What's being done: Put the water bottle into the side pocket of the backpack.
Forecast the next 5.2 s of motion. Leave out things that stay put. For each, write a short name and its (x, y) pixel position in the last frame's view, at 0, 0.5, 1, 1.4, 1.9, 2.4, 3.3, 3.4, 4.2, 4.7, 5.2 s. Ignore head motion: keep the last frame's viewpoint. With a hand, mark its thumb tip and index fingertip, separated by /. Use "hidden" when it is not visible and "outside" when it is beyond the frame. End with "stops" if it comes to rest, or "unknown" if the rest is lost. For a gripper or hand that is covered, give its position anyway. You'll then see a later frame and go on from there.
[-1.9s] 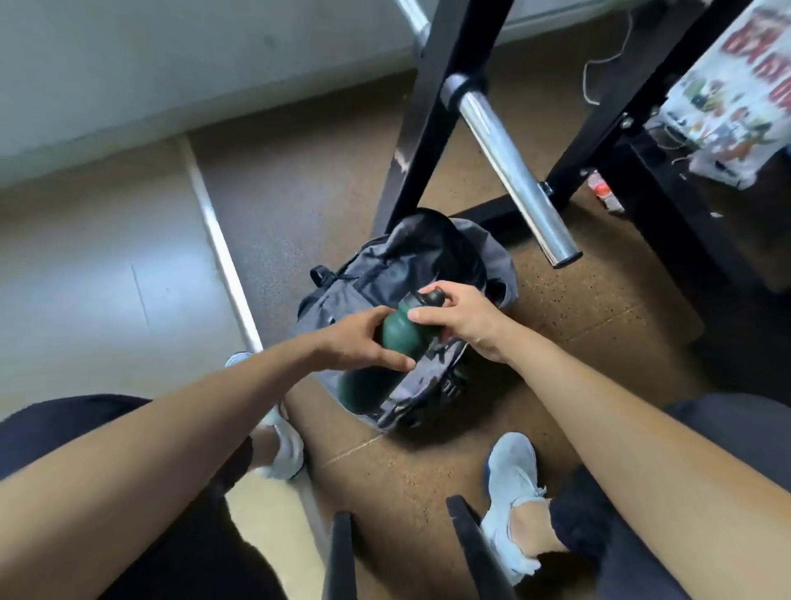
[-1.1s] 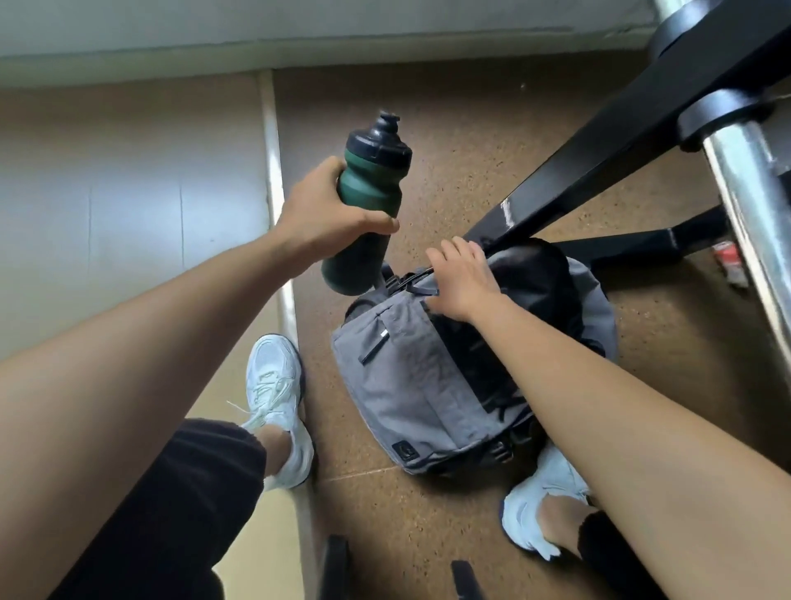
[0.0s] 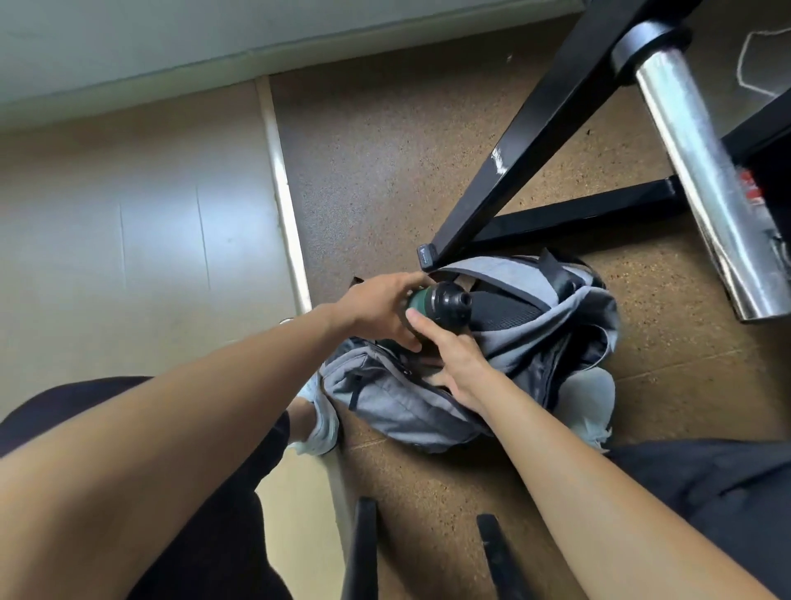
green water bottle with black cap: (426, 309) (435, 333) (424, 368) (415, 388) (377, 391) (373, 363) (355, 335) (370, 325) (408, 316) (409, 308) (395, 330)
gray and black backpack: (476, 350) (473, 352) (464, 356) (460, 366) (436, 356) (435, 348) (432, 356) (454, 358) (499, 339) (497, 339) (480, 340)
left hand: (420, 345)/(433, 291) (410, 310)/(380, 300) (365, 325)/(347, 328) (344, 372)/(350, 371) (318, 401)/(327, 398) (334, 384)/(341, 366) (376, 365)/(365, 346) (390, 360)/(379, 336) (404, 349)/(410, 285) (418, 334)/(424, 284) (416, 317)/(391, 295)
right hand: (400, 315)/(415, 312) (438, 334)/(458, 328) (420, 374)/(446, 364) (411, 394)/(439, 387) (371, 391)/(400, 399) (358, 349)/(410, 362) (422, 318)/(428, 341) (452, 305)/(454, 340) (476, 322)/(476, 323) (468, 323)/(465, 328) (481, 308)/(475, 321)

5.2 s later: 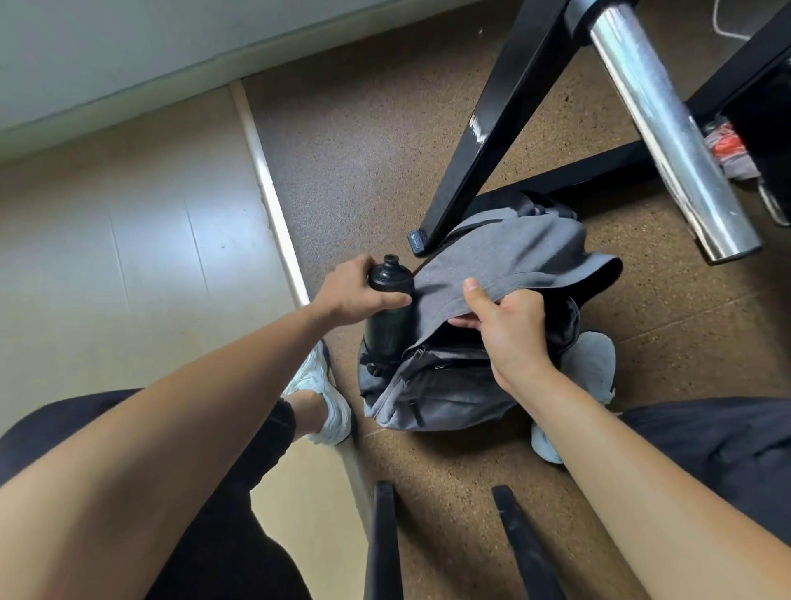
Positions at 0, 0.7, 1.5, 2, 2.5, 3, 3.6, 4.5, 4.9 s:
green water bottle with black cap: (389, 315) (413, 333) (424, 335) (434, 342) (430, 356) (432, 256) (414, 259) (407, 258) (393, 267)
gray and black backpack: (472, 315) (495, 325) (498, 327) (501, 329) (488, 336) (515, 258) (499, 228) (505, 224) (490, 234)
left hand: (408, 300)/(382, 282) (383, 331)/(379, 343) (386, 332)/(384, 343) (407, 334)/(394, 338) (394, 355)/(385, 371) (385, 244)/(391, 254) (378, 271)/(377, 278) (376, 270)/(376, 275) (377, 275)/(371, 281)
right hand: (468, 283)/(463, 296) (500, 271)/(500, 309) (552, 275)/(552, 312) (550, 274)/(542, 297) (527, 279)/(514, 305) (518, 199)/(491, 210) (413, 255)/(445, 226) (408, 260)/(439, 223) (394, 271)/(418, 230)

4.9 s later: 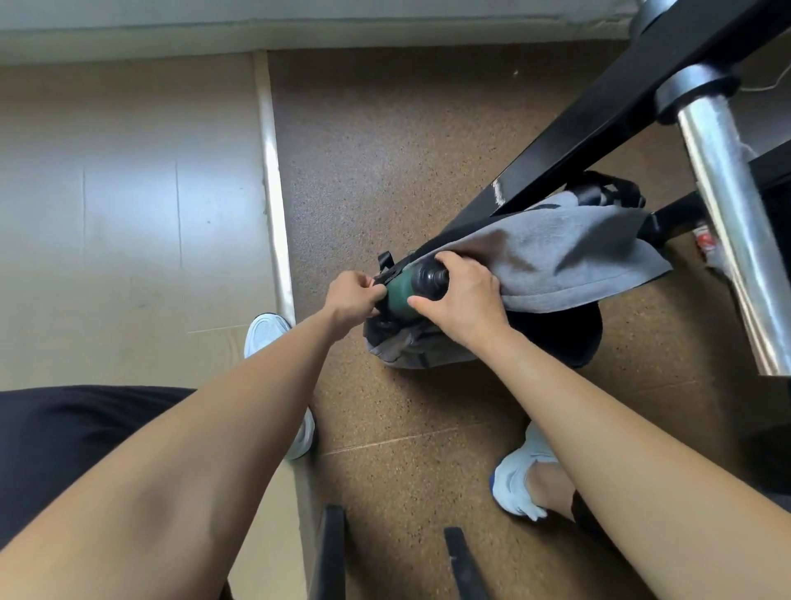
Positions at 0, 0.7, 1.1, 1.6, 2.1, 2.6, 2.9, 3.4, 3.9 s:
green water bottle with black cap: (405, 291) (391, 293) (390, 291) (398, 291) (403, 294) (404, 322) (396, 327) (404, 323) (407, 316)
gray and black backpack: (509, 278) (514, 276) (513, 275) (519, 276) (521, 276) (525, 290) (522, 292) (526, 293) (530, 288)
left hand: (380, 292)/(374, 298) (358, 296)/(369, 293) (392, 324)/(372, 318) (398, 319)/(388, 322) (391, 306)/(386, 321) (398, 292)/(381, 307) (390, 297)/(379, 310) (397, 293)/(389, 307) (387, 331)/(375, 316)
right hand: (407, 296)/(438, 258) (396, 306)/(423, 262) (415, 305)/(408, 261) (427, 307)/(419, 269) (425, 317)/(419, 272) (446, 343)/(425, 302) (426, 350)/(418, 312) (427, 342)/(422, 305) (424, 340)/(425, 287)

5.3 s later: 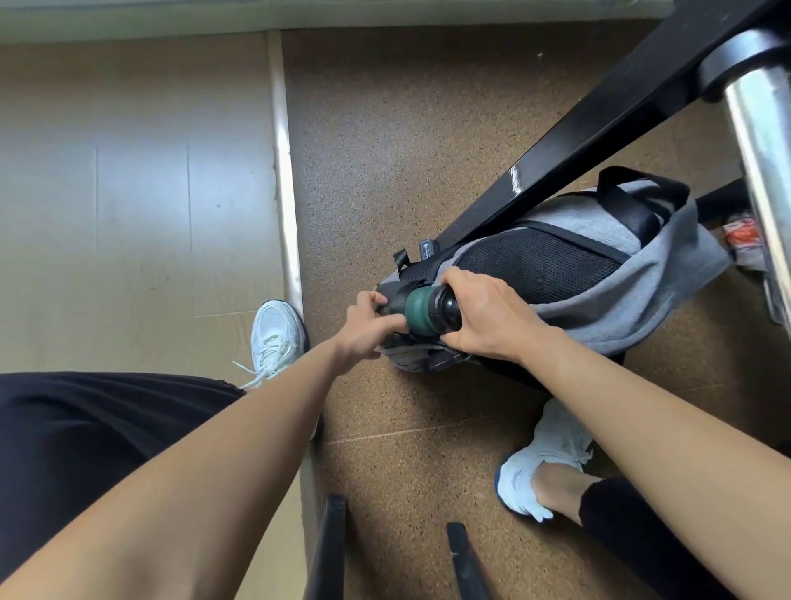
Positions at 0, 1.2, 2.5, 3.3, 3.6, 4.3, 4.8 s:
green water bottle with black cap: (424, 310) (434, 302) (427, 305) (418, 295) (419, 298) (420, 287) (411, 272)
left hand: (407, 323)/(388, 307) (390, 315)/(398, 306) (389, 293)/(385, 306) (389, 290)/(379, 298) (391, 291)/(375, 303) (393, 273)/(378, 288) (379, 260)/(368, 276)
right hand: (445, 337)/(447, 292) (470, 321)/(477, 273) (453, 322)/(463, 280) (425, 314)/(452, 275) (442, 321)/(448, 275) (431, 310)/(454, 270) (429, 291)/(444, 238)

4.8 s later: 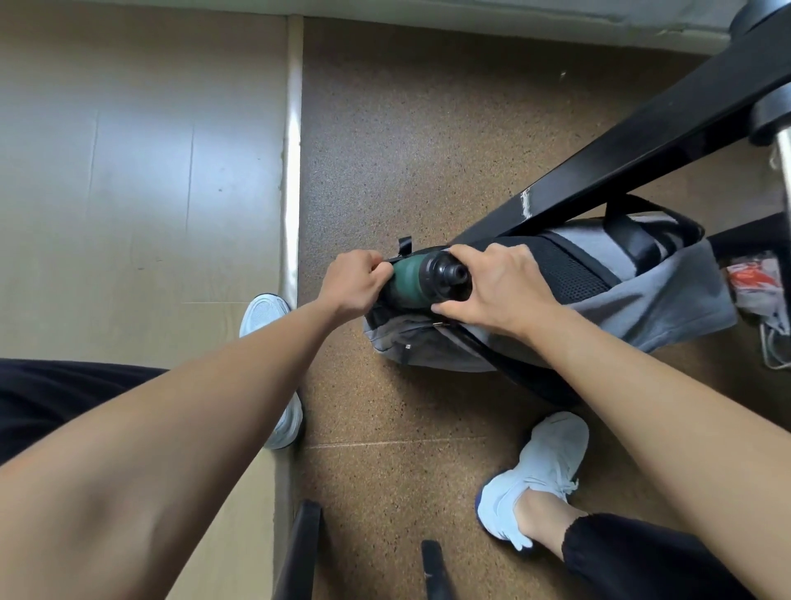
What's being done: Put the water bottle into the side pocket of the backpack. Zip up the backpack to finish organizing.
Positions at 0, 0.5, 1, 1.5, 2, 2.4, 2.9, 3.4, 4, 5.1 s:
green water bottle with black cap: (414, 282) (403, 273) (409, 297) (394, 300) (391, 300) (404, 309) stops
gray and black backpack: (546, 294) (545, 303) (541, 306) (531, 307) (531, 307) (533, 308) (530, 315) (543, 347) (495, 307) (505, 308)
left hand: (383, 267)/(370, 282) (462, 315)/(459, 347) (457, 324)/(470, 336) (460, 322)/(462, 340) (448, 323)/(444, 350) (438, 312)/(440, 325) (438, 364)/(428, 341) (442, 269)/(475, 245) (414, 328)/(418, 310) (387, 322)/(366, 340)
right hand: (433, 306)/(453, 252) (423, 293)/(436, 252) (431, 322)/(459, 285) (403, 314)/(421, 272) (406, 306)/(404, 264) (576, 341)/(577, 326) (613, 350)/(626, 292) (566, 319)/(575, 312) (610, 292)/(605, 305) (622, 250)/(608, 296)

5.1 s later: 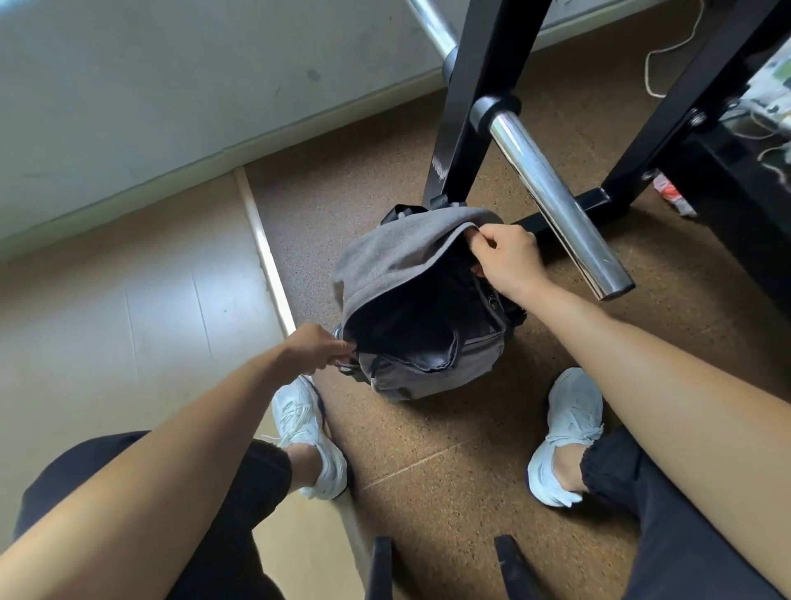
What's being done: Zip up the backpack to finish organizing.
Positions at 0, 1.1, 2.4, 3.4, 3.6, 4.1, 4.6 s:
gray and black backpack: (423, 301) (418, 301) (424, 310) (418, 301) (410, 294) stops
left hand: (354, 348)/(343, 366) (376, 296)/(354, 295) (425, 259)/(413, 266) (502, 284)/(511, 247) (479, 256)/(471, 253) (468, 242)/(451, 239) (457, 284)/(442, 259)
right hand: (469, 228)/(481, 260) (360, 282)/(362, 286) (532, 272)/(528, 279) (533, 311)/(523, 313) (535, 304)/(531, 307) (527, 308)/(518, 327) (443, 343)/(450, 319)

